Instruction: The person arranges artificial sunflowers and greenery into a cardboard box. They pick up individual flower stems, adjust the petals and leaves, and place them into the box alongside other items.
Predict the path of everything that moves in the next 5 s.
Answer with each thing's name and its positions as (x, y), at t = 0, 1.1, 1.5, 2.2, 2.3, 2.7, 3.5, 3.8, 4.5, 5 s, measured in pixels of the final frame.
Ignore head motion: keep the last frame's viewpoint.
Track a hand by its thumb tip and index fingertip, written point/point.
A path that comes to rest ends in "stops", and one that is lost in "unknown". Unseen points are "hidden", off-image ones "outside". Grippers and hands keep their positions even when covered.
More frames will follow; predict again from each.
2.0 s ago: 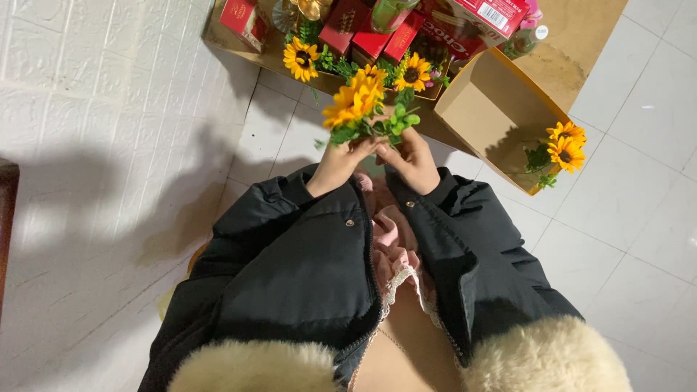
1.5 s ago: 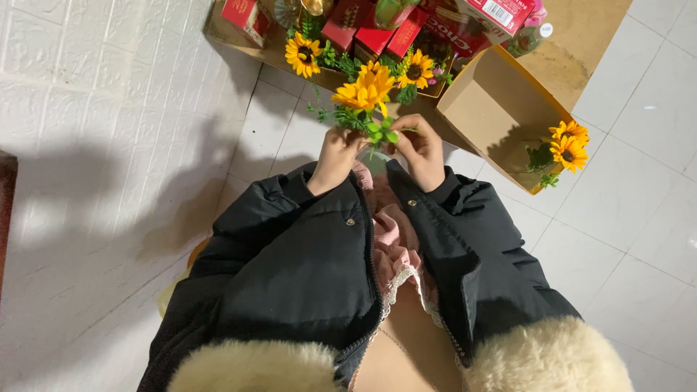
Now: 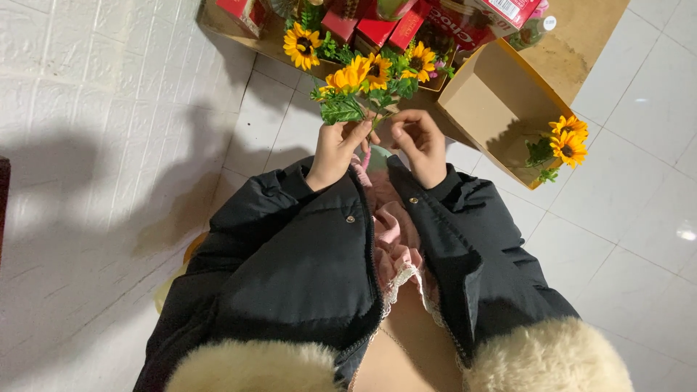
artificial sunflower stem with leaves: (351, 91) (358, 89) (367, 96) (370, 98) (369, 97) (370, 99) (358, 82) (358, 82) (379, 78) (386, 80)
left hand: (370, 122)/(376, 125) (374, 119)/(376, 141) (384, 129)/(387, 144) (391, 146)/(391, 129) (389, 146)/(390, 129) (389, 147)/(392, 134) (372, 124)/(375, 123) (371, 129)/(376, 123) (373, 130)/(374, 138) (376, 133)/(378, 144)
right hand: (395, 130)/(395, 120) (380, 142)/(387, 125) (378, 143)/(383, 129) (390, 129)/(392, 125) (389, 130)/(393, 124) (388, 135)/(397, 125) (391, 138)/(392, 130) (391, 136)/(395, 127) (382, 124)/(387, 121) (390, 121)/(393, 119)

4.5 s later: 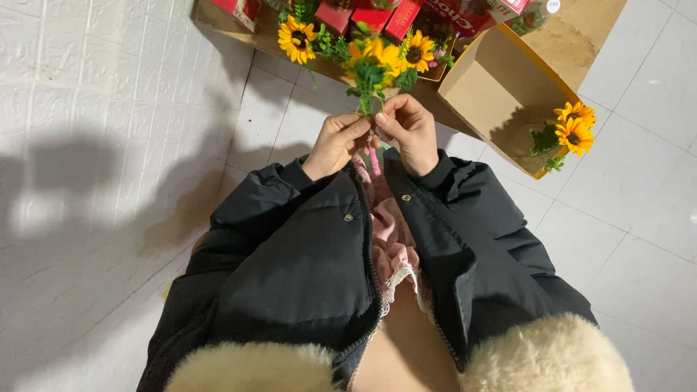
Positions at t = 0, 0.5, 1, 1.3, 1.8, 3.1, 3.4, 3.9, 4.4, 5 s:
artificial sunflower stem with leaves: (372, 69) (380, 70) (393, 67) (404, 76) (420, 93) (385, 97) (413, 87) (424, 96) (425, 99) (383, 121)
left hand: (369, 122)/(370, 130) (371, 125)/(374, 137) (362, 115)/(370, 129) (368, 123)/(373, 141) (373, 128)/(372, 142) (355, 116)/(350, 109) (359, 118)/(355, 116) (372, 124)/(369, 116) (328, 92)/(324, 82) (376, 118)/(389, 96)
right hand: (377, 115)/(383, 113) (386, 113)/(390, 110) (393, 108)/(387, 107) (378, 119)/(376, 112) (374, 122)/(377, 121) (374, 131)/(380, 125) (390, 121)/(392, 119) (390, 126)/(393, 133) (393, 131)/(402, 110) (390, 130)/(396, 129)

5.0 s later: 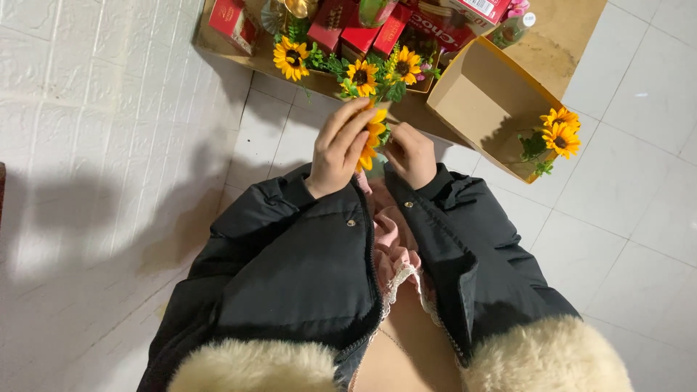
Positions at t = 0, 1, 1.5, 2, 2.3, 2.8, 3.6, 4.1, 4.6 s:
artificial sunflower stem with leaves: (374, 133) (368, 116) (394, 130) (392, 121) (402, 117) (379, 157) (375, 161) (380, 127) (413, 82)
left hand: (366, 130)/(378, 109) (400, 161)/(408, 139) (348, 119)/(338, 89) (347, 124)/(343, 118) (351, 125)/(346, 119) (345, 117)/(337, 86) (350, 135)/(367, 129) (342, 128)/(344, 130) (386, 138)/(379, 126)
right hand: (382, 142)/(387, 140) (385, 140)/(388, 130) (382, 141)/(385, 141) (375, 140)/(374, 151) (383, 136)/(379, 149) (376, 147)/(379, 142) (373, 156)/(375, 145) (379, 142)/(378, 135) (426, 137)/(414, 116)

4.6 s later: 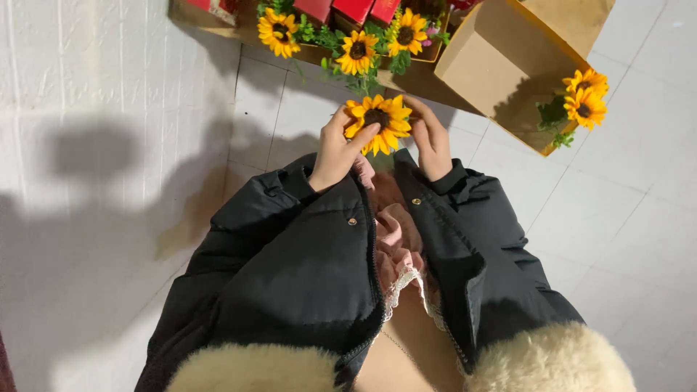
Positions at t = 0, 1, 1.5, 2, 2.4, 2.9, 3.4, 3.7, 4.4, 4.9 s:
artificial sunflower stem with leaves: (376, 119) outside outside outside outside stops
artificial sunflower stem with fern: (579, 111) (579, 111) (579, 111) (579, 111) (579, 111) (577, 91) (604, 56) (460, 79) (426, 74) (424, 69)
left hand: (376, 128)/(368, 113) (414, 93)/(414, 78) (403, 76)/(405, 63) (406, 75)/(410, 62) (430, 86)/(436, 74) (418, 80)/(419, 72) (389, 91)/(394, 83) (396, 86)/(399, 74) (420, 108)/(407, 78) (420, 75)/(411, 71)
right hand: (420, 122)/(406, 98) (456, 58)/(463, 51) (436, 38)/(444, 35) (448, 31)/(465, 37) (539, 92)/(549, 95) (573, 101)/(565, 99) (623, 76)/(592, 70) (474, 68)/(469, 77) (418, 82)/(428, 63) (427, 64)/(426, 74)

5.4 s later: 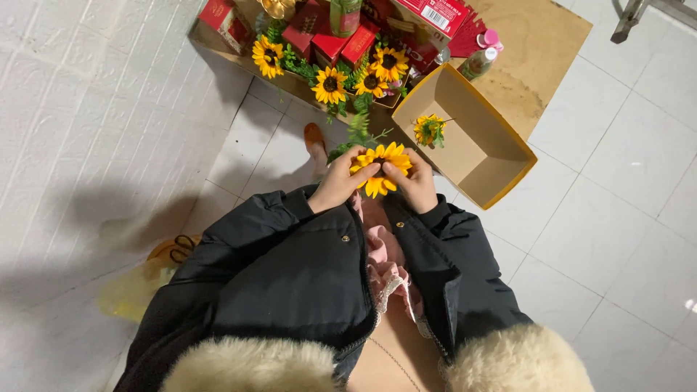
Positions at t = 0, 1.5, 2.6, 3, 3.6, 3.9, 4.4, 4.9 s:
artificial sunflower stem with fern: (379, 167) (429, 154) (413, 94) (421, 103) (400, 74) (413, 82) (433, 107) (481, 98)
left hand: (377, 165)/(372, 159) (356, 147)/(358, 135) (352, 136)/(361, 147) (365, 149)/(371, 159) (353, 140)/(362, 141) (360, 144)/(368, 149) (372, 160)/(378, 165) (375, 162)/(384, 164)
right hand: (383, 166)/(388, 160) (436, 166)/(432, 152) (430, 154)/(436, 142) (422, 153)/(429, 142) (436, 146)/(436, 146) (424, 136)/(423, 124) (398, 139)/(400, 134) (445, 109)/(443, 113)

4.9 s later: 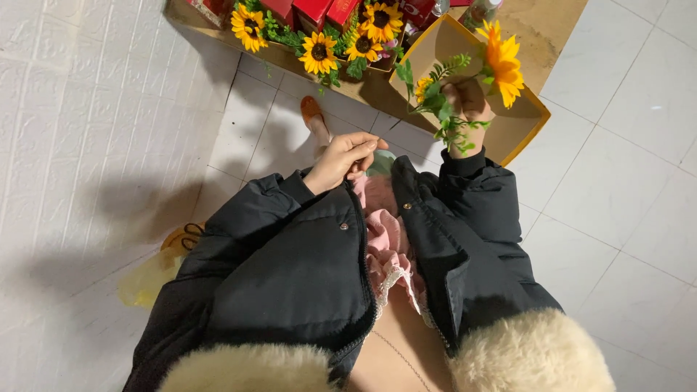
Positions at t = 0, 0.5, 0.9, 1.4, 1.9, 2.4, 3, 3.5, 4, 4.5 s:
artificial sunflower stem with fern: (489, 72) (497, 68) (467, 79) (448, 85) (492, 94) (412, 139) (397, 128) (375, 130) (382, 139) (377, 136)
left hand: (372, 143)/(382, 144) (378, 152)/(391, 152) (381, 124)/(385, 100) (378, 142)/(396, 143) (375, 153)/(392, 151) (363, 128)/(358, 100) (340, 124)/(339, 100) (364, 131)/(359, 124) (376, 142)/(369, 130) (366, 137)/(364, 123)
right hand: (448, 79)/(445, 84) (467, 89)/(461, 88) (429, 93)/(431, 100) (409, 104)/(411, 98) (443, 92)/(451, 91) (433, 105)/(429, 101) (392, 123)/(397, 115) (422, 123)/(407, 97) (396, 133)/(397, 130) (376, 143)/(386, 128)

